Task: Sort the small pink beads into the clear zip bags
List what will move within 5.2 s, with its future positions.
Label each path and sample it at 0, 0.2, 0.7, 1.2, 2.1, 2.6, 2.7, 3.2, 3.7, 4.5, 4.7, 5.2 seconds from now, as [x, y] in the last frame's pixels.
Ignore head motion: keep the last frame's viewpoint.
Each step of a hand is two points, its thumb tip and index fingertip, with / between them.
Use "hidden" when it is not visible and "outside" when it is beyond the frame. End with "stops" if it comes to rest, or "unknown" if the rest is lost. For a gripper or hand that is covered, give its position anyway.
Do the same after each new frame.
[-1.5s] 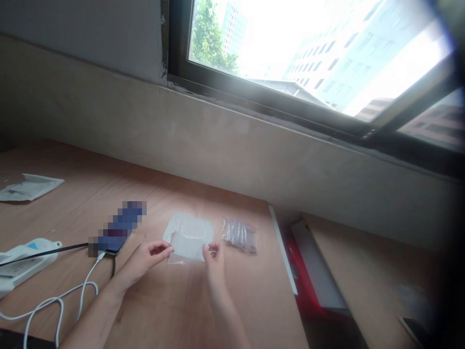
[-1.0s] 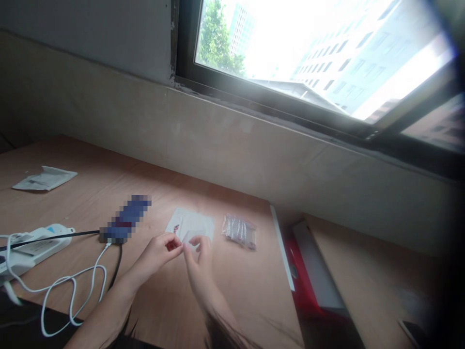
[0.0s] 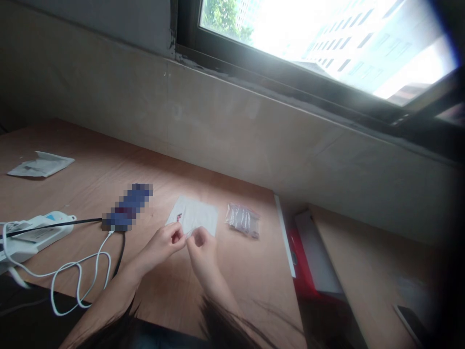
small clear zip bag: [186, 236] [187, 233] [183, 231] [179, 236] [168, 225] [170, 226] [171, 227] [168, 225] stops
left hand: [185, 236]/[181, 242] [187, 232]/[184, 242] [175, 228]/[174, 231] [181, 243]/[188, 219] [171, 232]/[170, 215] unknown
right hand: [191, 238]/[193, 243] [190, 234]/[189, 240] [193, 233]/[195, 240] [191, 231]/[190, 239] [183, 216]/[183, 215] [179, 218]/[177, 219] [178, 218]/[176, 218] [186, 217]/[182, 215] [185, 215]/[184, 217] [182, 215]/[183, 215] [182, 213]/[182, 215] [180, 218]/[182, 218]

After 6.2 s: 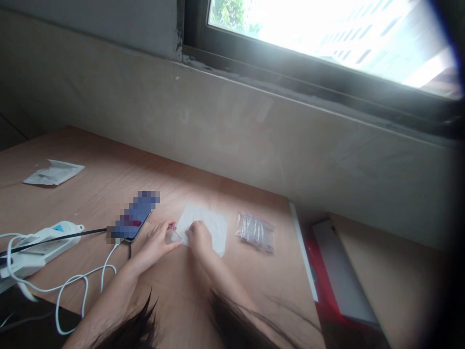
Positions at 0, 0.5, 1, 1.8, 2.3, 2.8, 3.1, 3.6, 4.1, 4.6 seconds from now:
small clear zip bag: [174, 236] [187, 237] [199, 245] [199, 250] [206, 255] [266, 242] [258, 235] stops
small pink beads: hidden hidden [189, 256] [200, 264] [207, 269] hidden hidden hidden hidden hidden
left hand: [179, 241]/[176, 224] [191, 241]/[187, 221] [196, 235]/[195, 237] [204, 239]/[201, 246] [199, 239]/[198, 243] [186, 234]/[184, 238] [174, 249]/[174, 252] stops
right hand: [191, 230]/[191, 231] [193, 235]/[190, 236] [214, 237]/[211, 237] [208, 238]/[207, 240] [214, 242]/[211, 247] [269, 245]/[265, 244] [273, 249]/[280, 248] [234, 261]/[231, 268] stops

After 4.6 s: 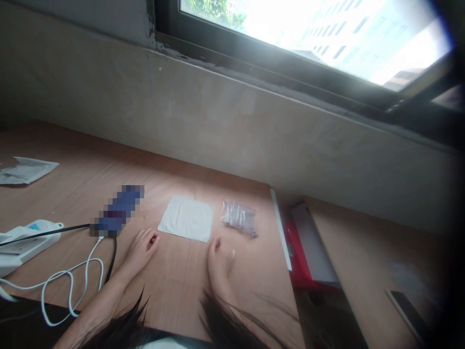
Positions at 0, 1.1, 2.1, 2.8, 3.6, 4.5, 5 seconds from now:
small clear zip bag: [239, 217] [239, 217] [239, 217] [239, 217] [239, 217] [242, 217] [203, 236]
left hand: [158, 237]/[158, 241] [159, 237]/[158, 241] [158, 237]/[157, 242] [158, 237]/[159, 240] [158, 237]/[161, 235] [159, 236]/[160, 238] [165, 234]/[170, 230]
right hand: [217, 241]/[215, 248] [218, 240]/[216, 248] [218, 241]/[215, 249] [218, 241]/[215, 249] [214, 240]/[213, 248] [249, 221]/[249, 219] [216, 234]/[213, 234]

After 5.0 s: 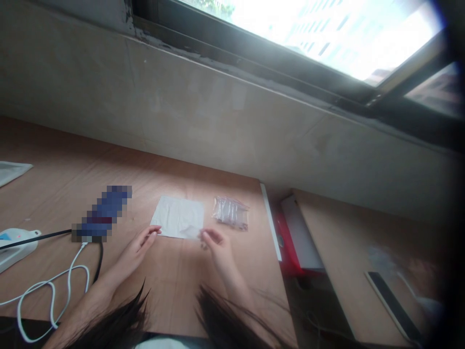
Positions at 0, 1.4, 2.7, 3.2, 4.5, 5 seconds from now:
small clear zip bag: [195, 235] [167, 233] [162, 227] [164, 224] [170, 228] [172, 226]
left hand: [155, 235]/[160, 231] [164, 229]/[163, 235] [150, 224]/[150, 231] [151, 221]/[151, 229] [175, 222]/[171, 228] [174, 221]/[170, 227]
right hand: [207, 232]/[204, 232] [176, 230]/[177, 240] [178, 226]/[176, 229] stops

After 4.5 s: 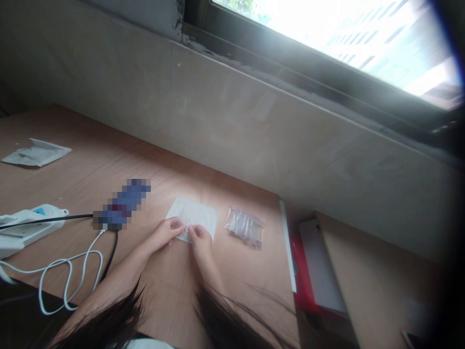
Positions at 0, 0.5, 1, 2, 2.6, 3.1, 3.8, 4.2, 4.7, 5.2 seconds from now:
small clear zip bag: [182, 231] [183, 229] [182, 228] [187, 256] [182, 257] [182, 259] [209, 194] stops
left hand: [187, 226]/[182, 231] [187, 225]/[182, 230] [188, 233]/[187, 231] [189, 236]/[185, 243] [194, 243]/[195, 247] [187, 237]/[188, 246] [170, 230]/[170, 236] stops
right hand: [192, 228]/[188, 232] [192, 229]/[189, 235] [199, 225]/[197, 231] [202, 241]/[204, 245] [196, 242]/[194, 243] [197, 241]/[195, 244] [215, 198]/[221, 195] [257, 243]/[260, 241] [262, 248]/[260, 241] [259, 244]/[256, 231]

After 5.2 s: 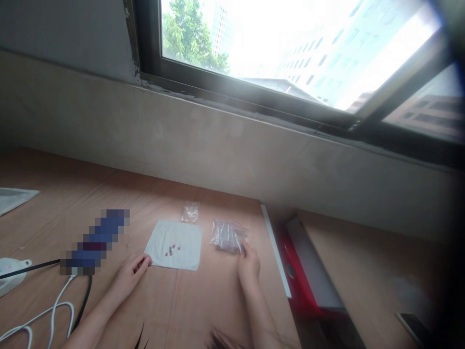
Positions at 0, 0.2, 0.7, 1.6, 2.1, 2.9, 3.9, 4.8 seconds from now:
small clear zip bag: [230, 238] [235, 238] [173, 270] [164, 265] [163, 278] [163, 271] [150, 254] [150, 255]
left hand: [150, 260]/[152, 263] [151, 259]/[152, 263] [157, 258]/[163, 259] [164, 269]/[163, 276] [163, 272]/[155, 289] [160, 270]/[155, 281] [142, 252]/[138, 259] [138, 256]/[136, 265]
right hand: [244, 252]/[241, 240] [250, 249]/[249, 240] [189, 263]/[185, 264] [162, 262]/[163, 274] [161, 271]/[163, 283] [162, 271]/[161, 272] [163, 262]/[165, 263] [164, 259]/[167, 262]

